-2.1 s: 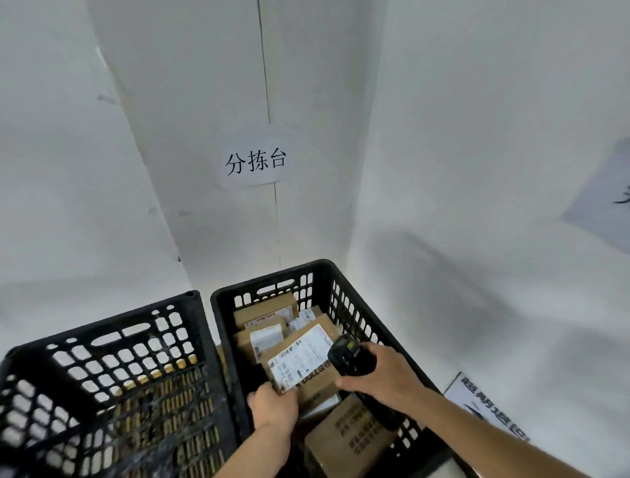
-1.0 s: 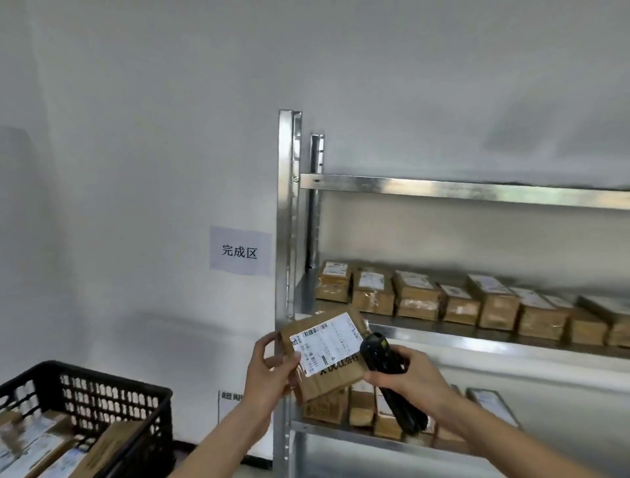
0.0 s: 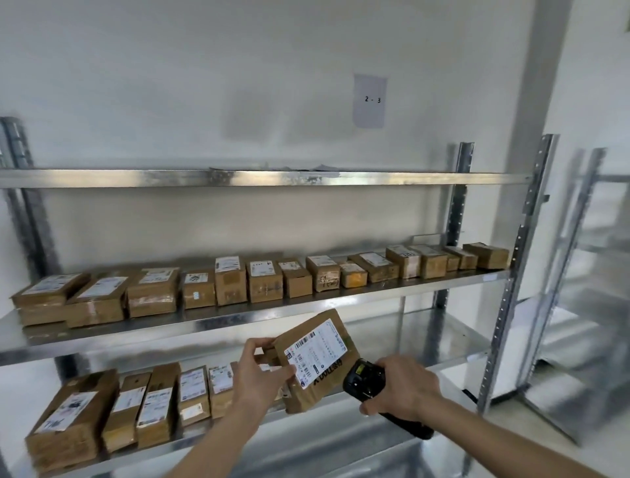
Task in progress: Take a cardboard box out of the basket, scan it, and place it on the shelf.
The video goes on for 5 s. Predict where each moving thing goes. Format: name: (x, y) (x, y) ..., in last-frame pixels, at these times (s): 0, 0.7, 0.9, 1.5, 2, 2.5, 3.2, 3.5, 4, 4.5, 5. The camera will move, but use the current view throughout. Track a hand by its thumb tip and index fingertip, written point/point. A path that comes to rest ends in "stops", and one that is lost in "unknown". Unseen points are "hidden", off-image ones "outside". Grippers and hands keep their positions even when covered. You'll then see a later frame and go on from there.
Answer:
black handheld barcode scanner: (374, 389) (388, 397) (389, 389) (346, 380) (329, 389) (318, 376) (319, 373) (316, 366) (234, 389) outside outside
wide cardboard box with black print: (315, 359) (340, 363) (346, 369) (322, 374) (309, 382) (302, 375) stops
left hand: (294, 373)/(275, 346) (337, 381)/(313, 364) (344, 377)/(323, 373) (325, 391)/(311, 378) (308, 401)/(302, 384) (303, 387)/(294, 380) (301, 383)/(297, 381) (295, 377)/(289, 375) (192, 407)/(177, 402) outside outside
right hand: (359, 412)/(372, 379) (365, 408)/(370, 391) (370, 403)/(370, 383) (337, 392)/(337, 376) (325, 400)/(324, 384) (320, 388)/(317, 373) (320, 384)/(318, 370) (316, 380)/(314, 364) (225, 410)/(223, 379) outside outside

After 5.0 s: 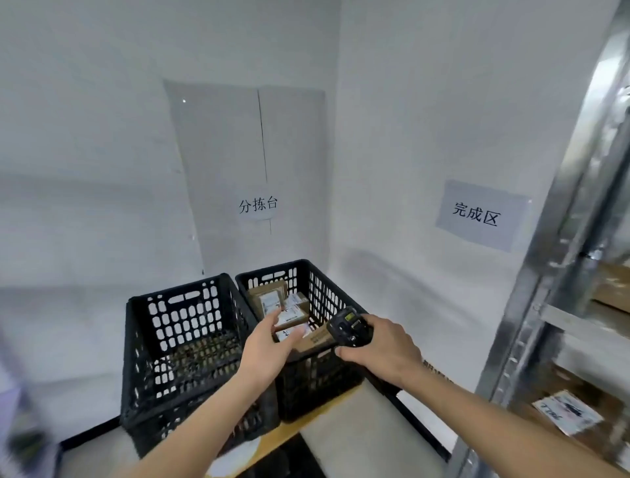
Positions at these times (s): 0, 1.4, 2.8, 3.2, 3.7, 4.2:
black handheld barcode scanner: (353, 333) (305, 289) (361, 279) (470, 325) outside hidden
small taped cardboard box: (270, 303) (272, 298) (329, 265) (413, 285) (559, 368) outside
left hand: (304, 324)/(279, 306) (274, 294)/(268, 288) (324, 270)/(321, 251) (398, 289)/(396, 258) (532, 368)/(529, 306) outside
right hand: (333, 351)/(347, 326) (298, 296)/(303, 289) (347, 287)/(356, 275) (448, 337)/(463, 320) outside unknown

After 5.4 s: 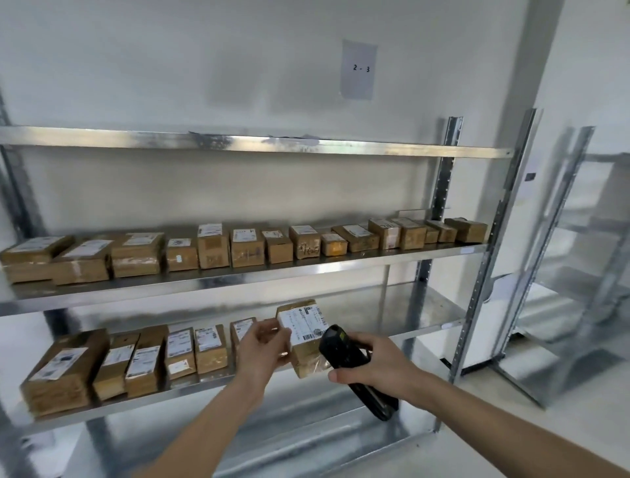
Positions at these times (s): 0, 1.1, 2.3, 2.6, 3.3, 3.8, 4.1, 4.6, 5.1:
black handheld barcode scanner: (352, 365) (347, 330) (330, 330) (333, 331) (235, 354) outside outside outside outside
small taped cardboard box: (304, 336) (329, 325) (315, 329) stops
left hand: (288, 335)/(282, 325) (333, 337)/(327, 322) (317, 341)/(313, 329) (318, 335)/(311, 332) (200, 354)/(187, 347) outside outside outside outside
right hand: (330, 379)/(331, 345) (339, 339)/(336, 328) (329, 339)/(324, 328) (330, 340)/(327, 329) (228, 373)/(225, 350) outside outside outside outside

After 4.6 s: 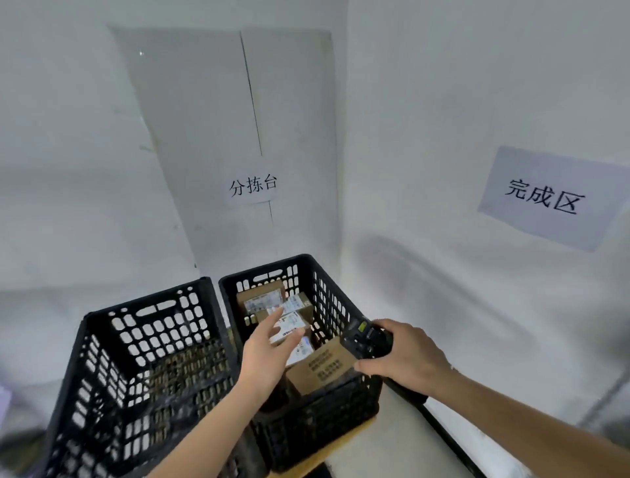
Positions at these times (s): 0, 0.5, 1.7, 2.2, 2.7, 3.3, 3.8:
black handheld barcode scanner: (371, 345) (321, 300) (287, 282) (299, 276) (337, 278) outside hidden
narrow cardboard box with orange tape: (262, 299) (262, 299) (264, 295) (272, 287) (298, 294) (539, 425) hidden
left hand: (301, 327)/(281, 303) (280, 300)/(255, 290) (254, 304)/(242, 300) (260, 289)/(252, 283) (277, 301)/(273, 292) (468, 454)/(469, 401) unknown
right hand: (353, 370)/(361, 332) (308, 318)/(317, 301) (279, 293)/(281, 283) (288, 288)/(293, 276) (316, 295)/(326, 276) outside unknown

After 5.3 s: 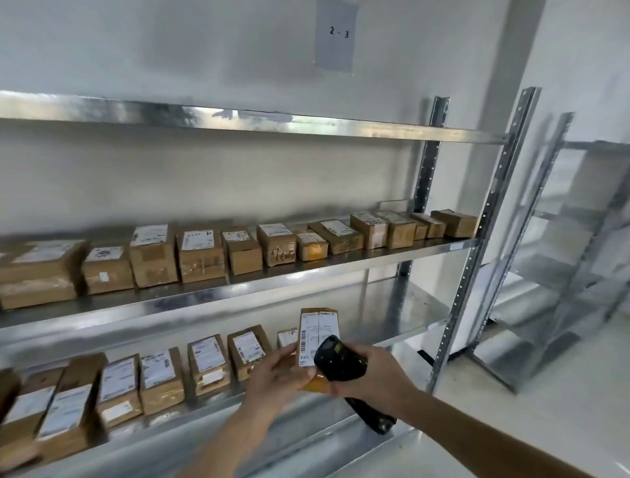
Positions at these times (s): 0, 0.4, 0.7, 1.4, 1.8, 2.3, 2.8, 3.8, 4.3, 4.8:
black handheld barcode scanner: (348, 373) (399, 348) (379, 338) (341, 352) (330, 344) (326, 342) (326, 341) (223, 361) outside hidden
narrow cardboard box with orange tape: (319, 345) (382, 321) (365, 316) (331, 329) (323, 322) (320, 318) (322, 320) (303, 329) stops
left hand: (320, 375)/(302, 345) (377, 359)/(364, 335) (368, 353)/(352, 336) (335, 360)/(322, 346) (324, 350)/(320, 342) (322, 346)/(319, 340) (322, 345)/(319, 343) (174, 365)/(150, 361) unknown
right hand: (322, 392)/(327, 362) (385, 360)/(382, 341) (373, 351)/(365, 334) (338, 362)/(335, 353) (331, 355)/(323, 339) (328, 352)/(322, 338) (329, 352)/(322, 337) (214, 383)/(215, 356) outside unknown

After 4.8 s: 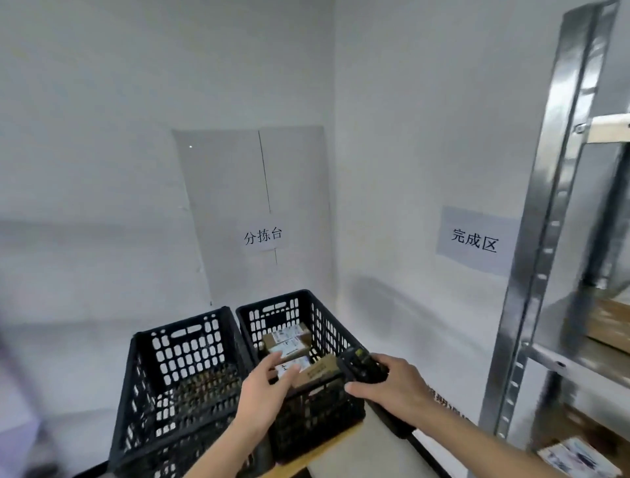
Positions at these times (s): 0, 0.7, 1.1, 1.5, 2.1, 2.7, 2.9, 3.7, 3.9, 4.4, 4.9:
black handheld barcode scanner: (368, 376) (322, 320) (310, 326) (303, 333) (303, 324) (321, 290) (349, 281) hidden hidden hidden hidden
cardboard box with large white label: (289, 349) (289, 349) (289, 349) (286, 349) (286, 342) (301, 296) (324, 278) outside hidden hidden hidden
left hand: (297, 361)/(281, 348) (285, 320)/(276, 316) (280, 333)/(273, 330) (281, 344)/(273, 342) (277, 336)/(270, 334) (287, 291)/(278, 282) (310, 272)/(303, 265) outside unknown
right hand: (343, 392)/(356, 372) (310, 330)/(319, 323) (298, 331)/(309, 326) (297, 341)/(303, 335) (296, 331)/(301, 327) (307, 297)/(316, 292) (331, 283)/(341, 276) unknown

